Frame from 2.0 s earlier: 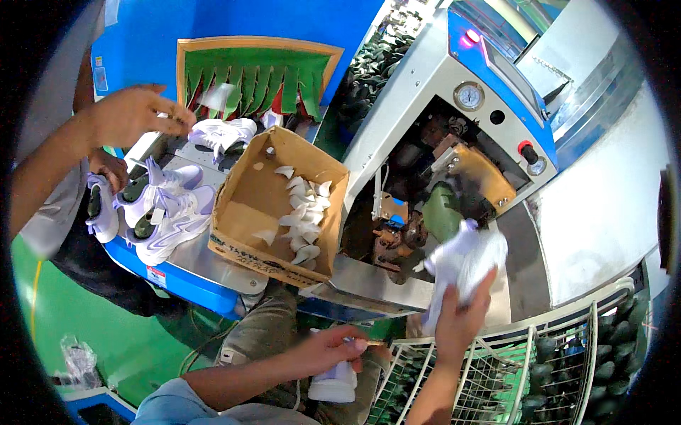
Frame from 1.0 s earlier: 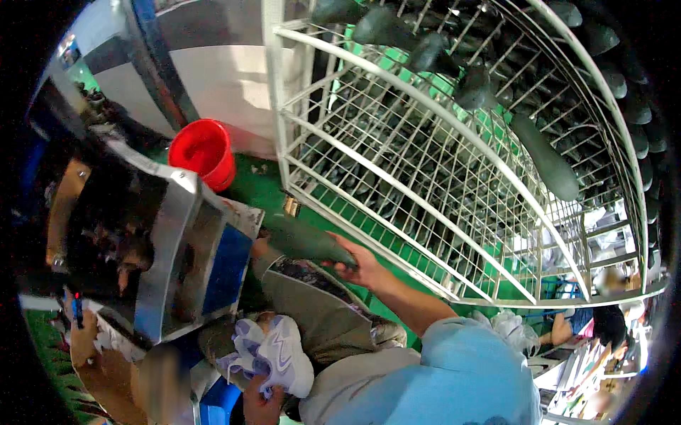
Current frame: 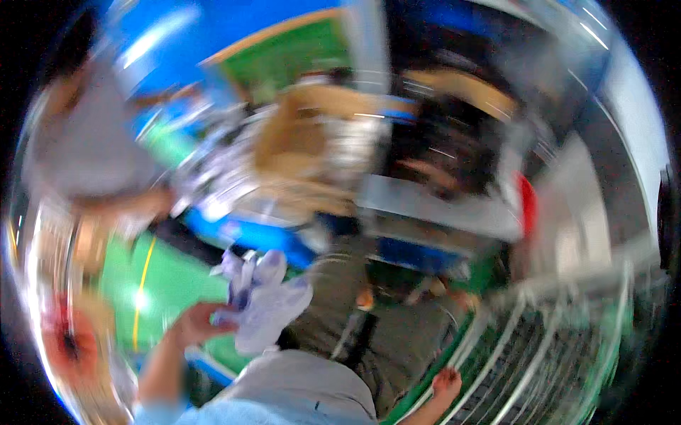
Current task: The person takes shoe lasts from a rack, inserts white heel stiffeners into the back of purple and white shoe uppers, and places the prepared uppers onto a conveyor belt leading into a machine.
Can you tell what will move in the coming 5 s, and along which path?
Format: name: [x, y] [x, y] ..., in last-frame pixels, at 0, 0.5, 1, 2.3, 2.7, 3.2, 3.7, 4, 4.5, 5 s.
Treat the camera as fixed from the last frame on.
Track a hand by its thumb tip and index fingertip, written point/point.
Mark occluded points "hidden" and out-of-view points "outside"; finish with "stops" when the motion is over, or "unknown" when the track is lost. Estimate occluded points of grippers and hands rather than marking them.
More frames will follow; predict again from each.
white and purple sneaker: [240, 280] outside hidden hidden hidden hidden hidden hidden hidden hidden
white and purple sneaker: [270, 305] [142, 424] hidden hidden hidden hidden hidden hidden hidden hidden
white and purple sneaker: [223, 164] [223, 164] [223, 164] [280, 305] [389, 305] [431, 249] [502, 140] [484, 124] [490, 114] [359, 297]
dark green shoe last: [200, 167] [200, 167] [200, 167] [259, 286] [386, 283] [427, 244] [471, 134] [477, 139] [489, 148] [501, 158]
left hand: [233, 327]/[232, 312] outside [180, 262]/[177, 258] [247, 269]/[255, 286] [346, 316]/[343, 307] [357, 304]/[361, 293] [365, 326]/[368, 326] [359, 315]/[364, 316] [396, 311]/[402, 306] [417, 300]/[429, 309]
right hand: [457, 368]/[453, 368] [394, 263]/[394, 264] [403, 309]/[419, 301] [293, 325]/[291, 293] [418, 330]/[426, 301] [462, 295]/[500, 243] [488, 127]/[510, 96] [479, 111]/[502, 84] [497, 119]/[511, 75] [490, 308]/[533, 267]

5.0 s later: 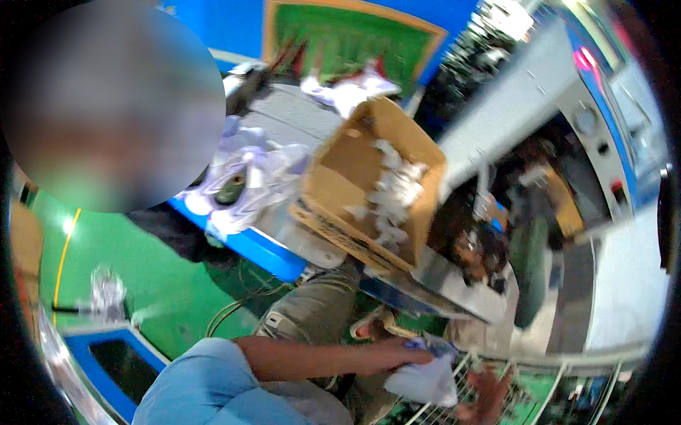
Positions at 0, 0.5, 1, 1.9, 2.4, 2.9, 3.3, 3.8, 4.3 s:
white and purple sneaker: [424, 377] [337, 340] [334, 322] [207, 263] [233, 379] [346, 355] [356, 352] [341, 356] [358, 356]
white and purple sneaker: [255, 191] hidden hidden [255, 203] [313, 350] [530, 292] [535, 249] [477, 309] [484, 333]
dark green shoe last: [530, 271] [510, 297] outside hidden hidden hidden hidden hidden hidden
dark green shoe last: [230, 190] hidden hidden [223, 203] [387, 237] [521, 263] [499, 270] [473, 277] [478, 305]
left hand: [428, 360]/[424, 361] [313, 349]/[318, 339] [340, 322]/[340, 318] [229, 214]/[208, 222] [268, 332]/[262, 341] [350, 343]/[347, 336] [348, 383]/[347, 370] [347, 363]/[350, 349] [353, 373]/[356, 359]
right hand: [488, 377]/[520, 353] [504, 349]/[527, 330] outside [436, 364]/[443, 354] [327, 367]/[339, 330] [540, 302]/[567, 271] [539, 234]/[560, 203] [494, 306]/[511, 275] [496, 342]/[519, 306]

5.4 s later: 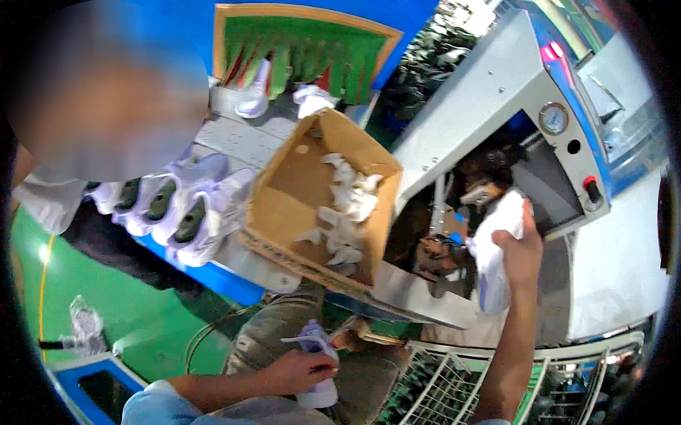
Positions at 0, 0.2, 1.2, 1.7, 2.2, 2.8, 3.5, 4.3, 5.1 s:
white and purple sneaker: [315, 367] [326, 374] [311, 350] [313, 339] [279, 347] hidden hidden hidden hidden
white and purple sneaker: [498, 250] [499, 244] [326, 385] [315, 364] [308, 378] hidden hidden hidden hidden
white and purple sneaker: [172, 193] [172, 193] [172, 193] [172, 193] [172, 193] [172, 193] [151, 183] [245, 384] [504, 266]
dark green shoe last: hidden hidden [526, 294] outside hidden hidden hidden hidden hidden
dark green shoe last: [161, 201] [161, 201] [161, 201] [161, 201] [161, 201] [161, 201] [139, 186] hidden hidden
left hand: [332, 376]/[333, 367] [355, 370]/[357, 359] [294, 379]/[292, 366] [309, 356]/[301, 348] [283, 384]/[272, 370] unknown
right hand: [498, 234]/[522, 202] [506, 242]/[539, 211] [497, 312]/[504, 287] outside outside [353, 341]/[356, 325] [379, 375]/[384, 367] [275, 408]/[265, 398] [505, 261]/[525, 221]

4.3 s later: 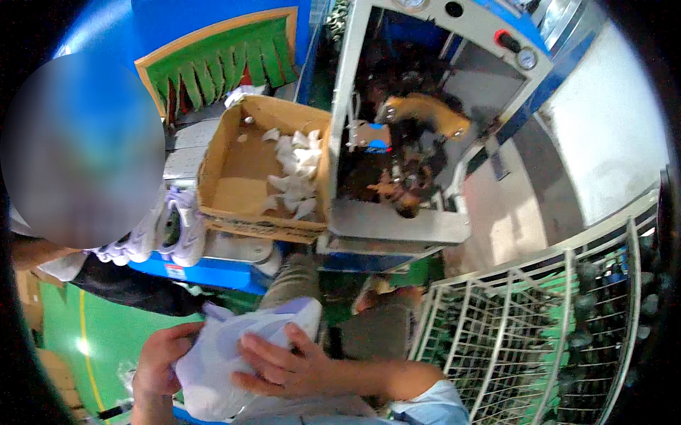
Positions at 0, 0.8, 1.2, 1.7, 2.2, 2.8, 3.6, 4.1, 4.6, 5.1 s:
white and purple sneaker: [247, 356] [458, 160] [440, 144] [453, 160] [384, 327] [314, 344] [305, 322] [199, 320] [156, 292] [186, 385]
white and purple sneaker: [184, 225] [184, 225] [184, 225] [184, 225] [184, 225] hidden hidden hidden [181, 228] [197, 325]
dark green shoe last: hidden hidden hidden [415, 128] [415, 128] [411, 342] [403, 403] hidden hidden hidden
dark green shoe last: [172, 226] [172, 226] [172, 226] [172, 226] [172, 226] hidden hidden hidden [174, 226] [157, 327]
left hand: [178, 338]/[198, 330] [331, 336]/[329, 337] [329, 326]/[329, 327] [382, 298]/[388, 296] [379, 327]/[381, 312] [296, 361]/[295, 348] [290, 322]/[294, 311] [184, 261]/[185, 251] [187, 240]/[164, 237] [176, 335]/[185, 346]
right hand: [266, 366]/[241, 349] [448, 155]/[461, 113] [430, 134]/[445, 102] [447, 192]/[480, 153] [483, 230]/[478, 209] [411, 359]/[427, 347] [404, 407]/[403, 400] [417, 395]/[416, 391] [431, 343]/[432, 339] [306, 319]/[310, 300]

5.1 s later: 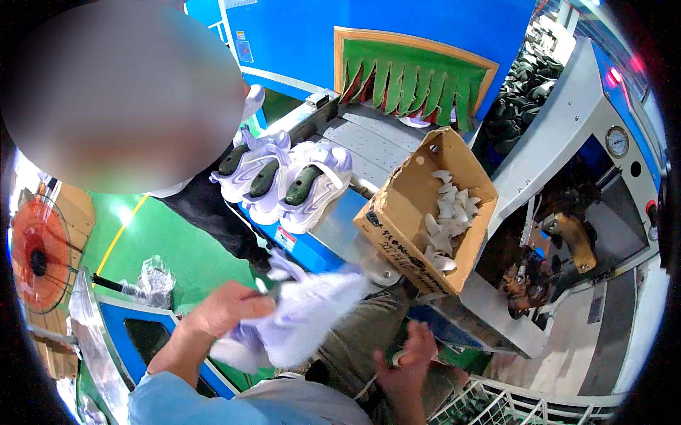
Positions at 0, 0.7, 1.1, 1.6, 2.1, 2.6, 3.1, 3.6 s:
white and purple sneaker: [239, 345] [374, 377] [382, 361] [390, 357] [425, 402] [382, 347] [392, 331] [402, 349]
white and purple sneaker: [309, 311] [563, 338] [569, 293] [577, 273] [501, 392] [382, 382] [381, 365] [388, 379]
dark green shoe last: [272, 294] hidden hidden hidden [570, 292] [574, 289] outside hidden
left hand: [273, 304]/[268, 314] [387, 397]/[385, 388] [391, 369]/[385, 366] [417, 370]/[413, 366] [476, 357]/[478, 386] [338, 366]/[350, 355] [361, 342]/[362, 334] [362, 368]/[381, 354]
right hand: [390, 353]/[406, 341] [572, 329]/[601, 304] [568, 271]/[592, 244] [581, 258]/[605, 233] [479, 413]/[510, 397] [572, 310]/[568, 292] outside outside

